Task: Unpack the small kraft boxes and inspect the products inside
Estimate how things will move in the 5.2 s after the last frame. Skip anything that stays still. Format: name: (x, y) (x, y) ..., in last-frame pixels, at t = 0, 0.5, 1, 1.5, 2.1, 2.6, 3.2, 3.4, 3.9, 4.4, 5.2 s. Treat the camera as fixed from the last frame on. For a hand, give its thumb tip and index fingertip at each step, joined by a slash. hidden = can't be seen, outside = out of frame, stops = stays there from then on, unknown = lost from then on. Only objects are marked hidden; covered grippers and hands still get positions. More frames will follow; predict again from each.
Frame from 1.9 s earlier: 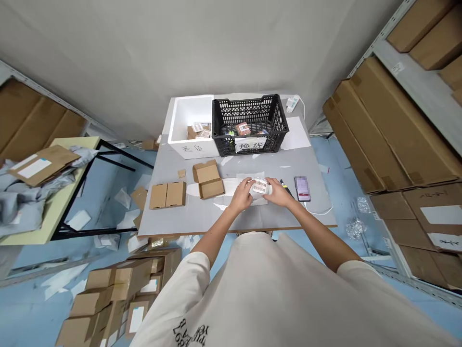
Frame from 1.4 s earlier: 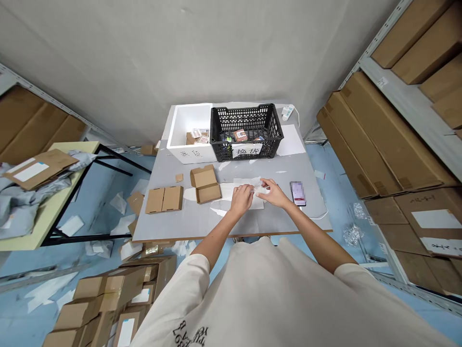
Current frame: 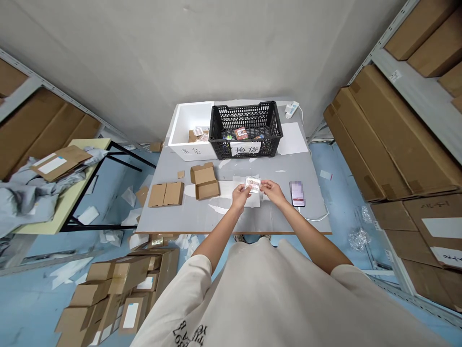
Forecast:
small white product case with printed label: (253, 184) (258, 189) (248, 185) (220, 177) (203, 139) stops
white foam wrapping sheet: (249, 198) (249, 198) (249, 198) (249, 198) (249, 198) (249, 198) (241, 182) (244, 182) (214, 172) (198, 179) (199, 180)
left hand: (252, 185)/(250, 187) (263, 198)/(264, 181) (250, 194)/(248, 177) (209, 177)/(208, 164) (187, 143)/(186, 135) (214, 169)/(215, 161) (238, 201)/(237, 194) (237, 200)/(240, 194) (217, 193)/(219, 180) (196, 193)/(202, 187) (206, 186)/(211, 180)
right hand: (260, 186)/(260, 183) (266, 186)/(265, 184) (255, 192)/(250, 178) (212, 176)/(208, 163) (195, 154)/(193, 148) (222, 167)/(221, 164) (255, 199)/(253, 196) (255, 199)/(253, 195) (233, 187)/(226, 180) (209, 191)/(203, 187) (217, 185)/(216, 183)

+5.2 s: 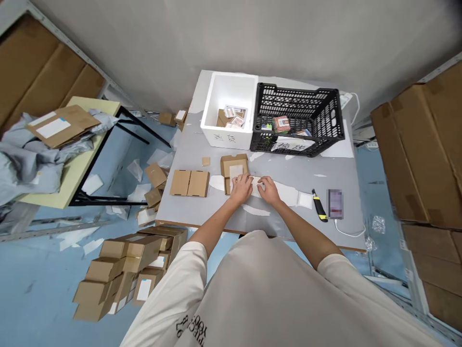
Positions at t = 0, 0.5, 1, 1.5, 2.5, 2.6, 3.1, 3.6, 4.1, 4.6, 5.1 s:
white foam wrapping sheet: (305, 200) (304, 200) (305, 201) (310, 200) (296, 201) (295, 199) (295, 198) (291, 200) (294, 192) (296, 190) (292, 191)
left hand: (250, 186)/(255, 180) (298, 202)/(302, 196) (307, 207)/(313, 199) (318, 208)/(317, 198) (296, 200)/(293, 196) (293, 205)/(289, 197) (291, 204)/(292, 194) unknown
right hand: (260, 186)/(258, 183) (311, 202)/(308, 198) (327, 210)/(326, 207) (326, 208)/(322, 201) (309, 201)/(308, 202) (305, 205)/(304, 206) (308, 202)/(305, 198) (294, 206)/(299, 198) (307, 204)/(305, 204) (305, 205)/(302, 198) (300, 205)/(298, 195)

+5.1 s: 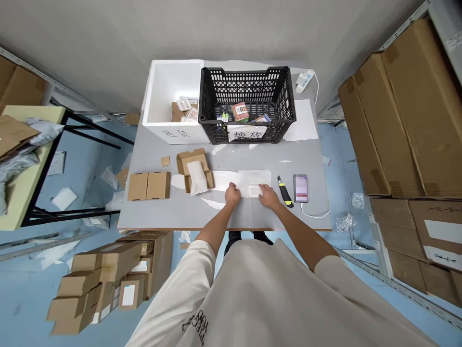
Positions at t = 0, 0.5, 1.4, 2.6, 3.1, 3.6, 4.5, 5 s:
small white product case with printed label: (254, 191) (254, 191) (254, 207) (252, 186) (256, 186) (252, 184) (260, 181) (254, 181)
left hand: (237, 191)/(237, 186) (247, 192)/(251, 187) (243, 202)/(247, 191) (246, 194)/(250, 183) (251, 190)/(250, 189) (251, 186)/(249, 184) (259, 182)/(257, 181) (252, 180)/(253, 182)
right hand: (261, 195)/(260, 185) (260, 193)/(259, 186) (259, 198)/(259, 194) (260, 195)/(259, 191) (258, 189)/(260, 189) (255, 192)/(252, 185) (261, 187)/(261, 183) (269, 190)/(263, 173)

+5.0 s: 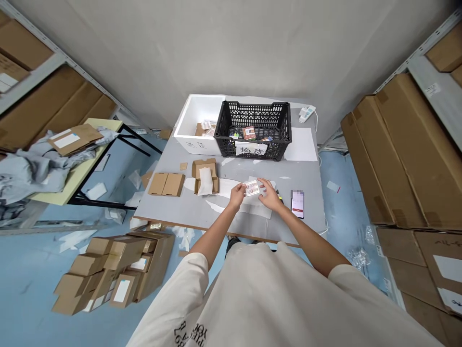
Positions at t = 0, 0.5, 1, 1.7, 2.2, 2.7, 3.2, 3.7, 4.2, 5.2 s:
small white product case with printed label: (251, 188) (247, 185) (234, 175) (213, 155) (203, 135) stops
white foam wrapping sheet: (258, 202) (258, 202) (258, 202) (258, 202) (258, 202) (258, 202) (258, 202) (259, 196) (253, 190) (202, 179)
left hand: (247, 184)/(249, 186) (240, 184)/(241, 185) (219, 172)/(220, 171) (191, 155)/(193, 153) (189, 146)/(189, 140) (205, 157)/(207, 154) (238, 184)/(240, 181) (247, 199)/(248, 195) (241, 197)/(242, 191) (202, 199)/(204, 184)
right hand: (261, 195)/(258, 180) (251, 186)/(251, 183) (229, 173)/(231, 172) (197, 152)/(204, 152) (194, 142)/(198, 141) (215, 155)/(217, 155) (257, 183)/(257, 182) (270, 204)/(269, 199) (262, 198)/(261, 193) (204, 189)/(201, 185)

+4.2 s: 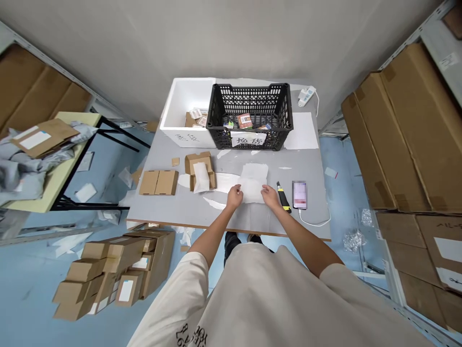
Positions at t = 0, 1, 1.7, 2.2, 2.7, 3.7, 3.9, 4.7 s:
white foam wrapping sheet: (253, 183) (196, 175) (195, 176) (197, 177) (199, 177) hidden hidden hidden
small kraft box: (200, 172) (200, 172) (200, 172) (198, 172) (198, 172) (204, 182) (198, 177) (108, 198)
left hand: (240, 192)/(241, 185) (199, 197)/(199, 181) (195, 183)/(197, 185) (191, 181)/(177, 172) (185, 173)/(181, 166) (191, 186)/(193, 184) (185, 183)/(186, 179) (96, 214)/(93, 208)
right hand: (263, 192)/(262, 186) (200, 186)/(197, 182) (202, 184)/(201, 181) (206, 176)/(212, 164) (206, 157)/(205, 160) (209, 180)/(213, 180) (205, 177)/(209, 171) (112, 197)/(114, 189)

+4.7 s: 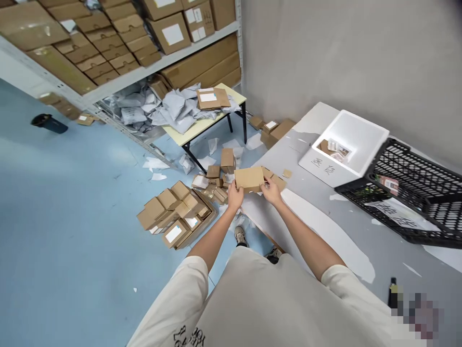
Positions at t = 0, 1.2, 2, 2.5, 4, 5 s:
small kraft box: (278, 183) (278, 183) (274, 186) (290, 200) (341, 237) (347, 238)
left hand: (241, 187)/(238, 179) (237, 182)/(235, 175) (272, 197)/(271, 192) (284, 204)/(283, 197) (338, 232)/(333, 220) (338, 230)/(338, 225)

